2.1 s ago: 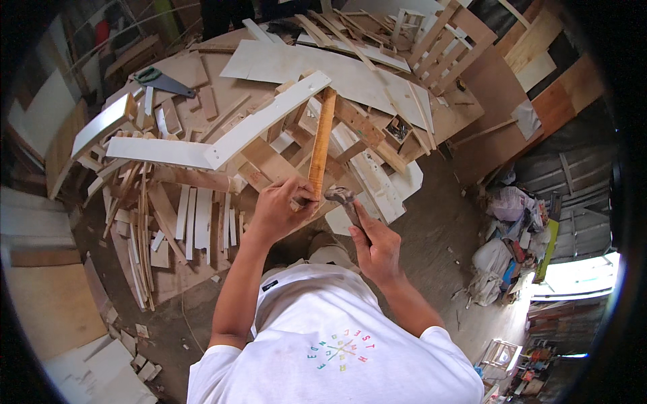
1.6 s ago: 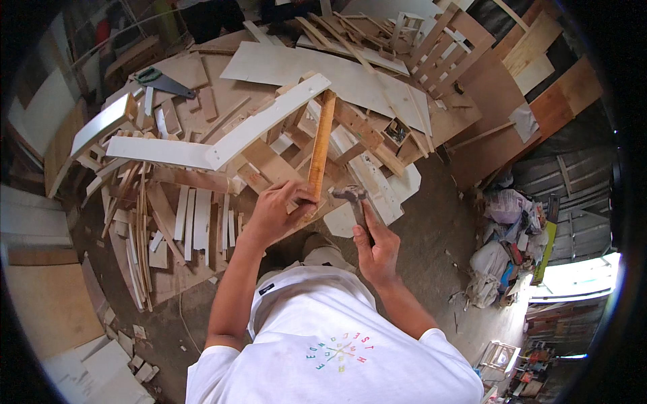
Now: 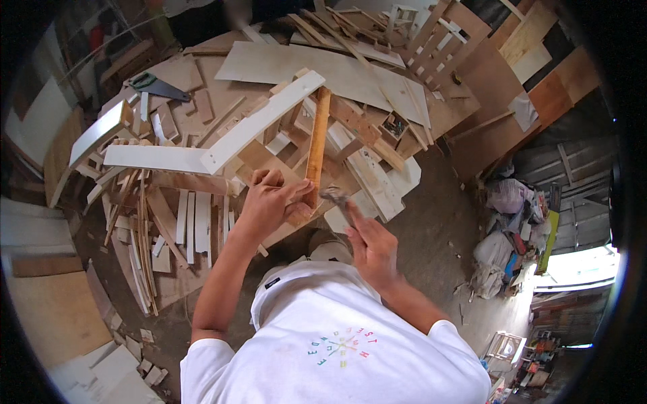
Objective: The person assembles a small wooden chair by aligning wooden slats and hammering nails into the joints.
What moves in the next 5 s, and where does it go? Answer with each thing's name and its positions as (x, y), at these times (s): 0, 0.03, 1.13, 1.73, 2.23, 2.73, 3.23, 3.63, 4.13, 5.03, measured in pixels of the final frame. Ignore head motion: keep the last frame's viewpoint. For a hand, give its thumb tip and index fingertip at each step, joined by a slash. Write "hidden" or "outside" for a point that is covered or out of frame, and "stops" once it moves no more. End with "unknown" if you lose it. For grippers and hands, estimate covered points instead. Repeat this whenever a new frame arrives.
hammer with wooden handle: (343, 205) (348, 205) (328, 216) (338, 204) (338, 209) (342, 208) (339, 205) (324, 216) (326, 211) (341, 190)
left hand: (307, 211)/(308, 185) (306, 210)/(308, 184) (304, 208)/(307, 187) (302, 201)/(307, 184) (302, 201)/(308, 185) (303, 200)/(310, 185) (303, 198)/(310, 185) (302, 203)/(308, 188) (302, 200)/(308, 186) (327, 196)/(323, 179)
right hand: (346, 232)/(349, 203) (349, 230)/(356, 199) (337, 239)/(335, 210) (340, 229)/(347, 197) (341, 234)/(346, 204) (345, 231)/(350, 201) (346, 229)/(345, 199) (340, 238)/(331, 209) (338, 236)/(335, 202) (342, 206)/(336, 198)

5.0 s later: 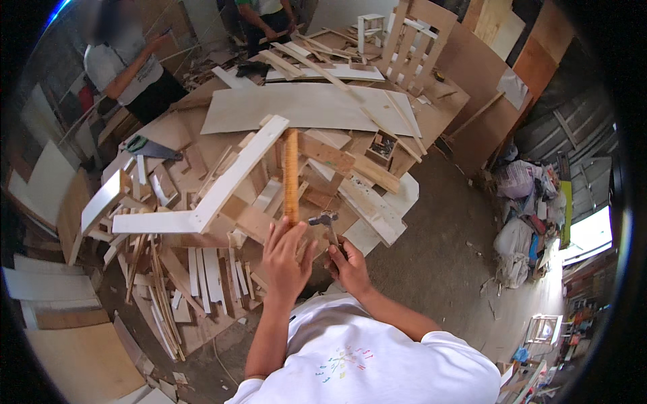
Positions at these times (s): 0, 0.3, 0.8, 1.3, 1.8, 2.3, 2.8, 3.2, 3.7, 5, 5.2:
hammer with wooden handle: (330, 229) (366, 219) (399, 172) (374, 153) (373, 153) (369, 153) (398, 142) (394, 150) (347, 210) (347, 237) (331, 228)
left hand: (312, 241)/(304, 226) (348, 225)/(346, 211) (380, 177)/(379, 172) (375, 168)/(372, 162) (374, 164)/(371, 162) (374, 164)/(372, 162) (391, 164)/(388, 157) (386, 183)/(383, 181) (341, 252)/(339, 243) (289, 255)/(290, 248) (287, 250)/(290, 244)
right hand: (332, 246)/(327, 238) (362, 235)/(357, 235) (394, 177)/(400, 182) (379, 158)/(381, 155) (379, 160)/(382, 156) (377, 160)/(380, 158) (395, 156)/(401, 158) (394, 168)/(399, 168) (344, 240)/(351, 236) (330, 256)/(340, 265) (311, 245)/(321, 245)

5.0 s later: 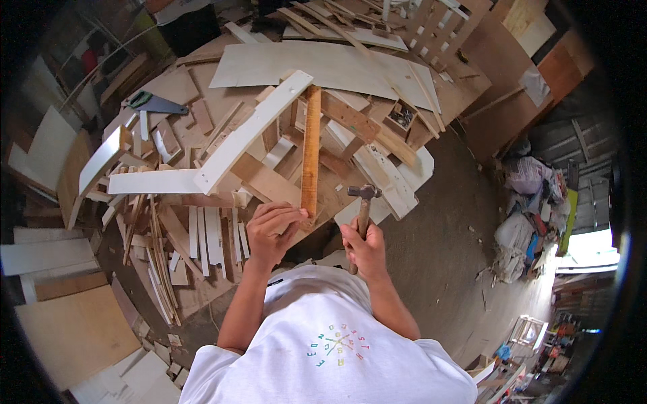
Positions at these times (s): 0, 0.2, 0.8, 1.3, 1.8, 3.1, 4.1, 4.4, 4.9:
hammer with wooden handle: (364, 207) (347, 195) (345, 197) (344, 195) (345, 196) (350, 232) (335, 230) (321, 230) (326, 227)
left hand: (300, 220)/(303, 213) (299, 215)/(303, 208) (300, 219)/(306, 212) (302, 220)/(308, 214) (304, 218)/(312, 197) (322, 203)/(309, 154) stops
right hand: (344, 225)/(352, 235) (325, 212)/(334, 212) (317, 210)/(332, 217) (316, 208)/(330, 215) (317, 210)/(331, 216) (340, 252)/(347, 223) (334, 257)/(340, 233) (329, 253)/(331, 227) (327, 253)/(335, 225)

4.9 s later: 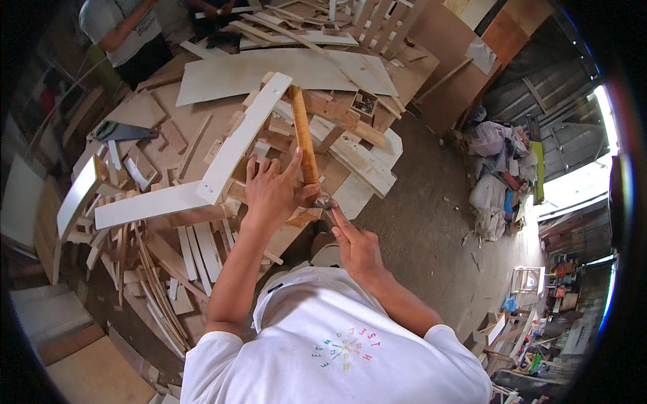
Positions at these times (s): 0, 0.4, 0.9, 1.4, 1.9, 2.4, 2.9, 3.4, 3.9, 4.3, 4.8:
hammer with wooden handle: (330, 210) (351, 205) (342, 206) (334, 205) (346, 205) (330, 192) (350, 164) (385, 142) (386, 112) (357, 115) (355, 114)
left hand: (318, 190)/(298, 148) (318, 189)/(300, 147) (306, 182)/(301, 149) (306, 181)/(300, 149) (306, 184)/(299, 150) (306, 177)/(288, 147) (333, 176)/(311, 148) (392, 164)/(386, 154) (371, 128)/(368, 122) (364, 128)/(360, 124) (365, 125)/(360, 123)
right hand: (336, 234)/(337, 206) (346, 231)/(352, 203) (343, 231)/(347, 205) (339, 232)/(342, 203) (341, 229)/(346, 199) (328, 211)/(328, 193) (349, 178)/(342, 170) (389, 154)/(384, 154) (381, 118)/(385, 116) (364, 123)/(362, 115) (363, 120)/(362, 113)

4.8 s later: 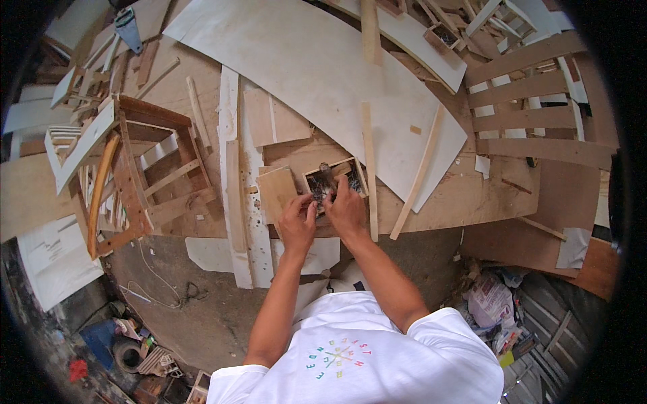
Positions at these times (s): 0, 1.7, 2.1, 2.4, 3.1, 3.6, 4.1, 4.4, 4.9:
hammer with wooden handle: (329, 177) (270, 235) (209, 273) (201, 262) (210, 206) (207, 212) (134, 172) (121, 156) (121, 153)
left hand: (314, 203)/(311, 196) (250, 267)/(246, 264) (147, 271)/(141, 271) (96, 151)/(93, 147) (125, 143)/(122, 141) (127, 143)/(125, 141) (127, 145)/(118, 134) (132, 146)/(128, 143) (134, 146)/(132, 142)
right hand: (329, 193)/(339, 182) (256, 264)/(268, 254) (201, 286)/(208, 283) (190, 272)/(197, 267) (192, 221)/(203, 218) (189, 225)/(197, 225) (135, 195)/(141, 169) (132, 179)/(122, 145) (142, 180)/(114, 147)

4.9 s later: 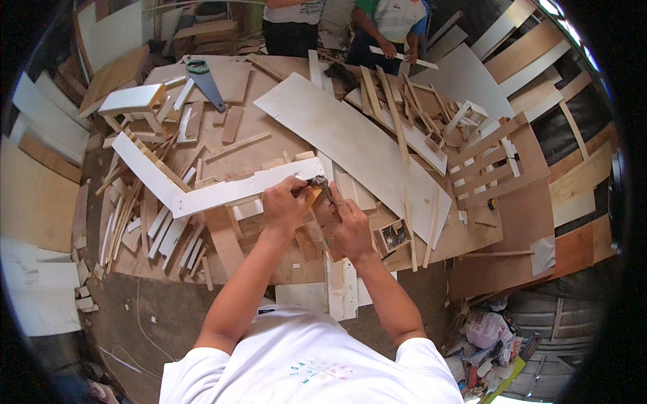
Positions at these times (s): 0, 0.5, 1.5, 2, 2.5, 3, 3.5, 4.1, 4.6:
hammer with wooden handle: (326, 189) (325, 188) (337, 189) (321, 193) (322, 191) (329, 196) (319, 193) (334, 204) (346, 205)
left hand: (307, 190)/(304, 187) (308, 192)/(302, 190) (305, 195)/(298, 195) (303, 195)/(297, 195) (303, 195)/(297, 196) (303, 196)/(296, 196) (302, 195)/(296, 193) (224, 249)/(207, 237) (232, 245)/(239, 245)
right hand: (334, 213)/(336, 182) (340, 215)/(335, 183) (338, 213)/(340, 180) (332, 213)/(330, 185) (332, 210)/(332, 180) (335, 212)/(339, 184) (327, 208)/(329, 181) (323, 216)/(336, 208) (323, 219)/(343, 213)

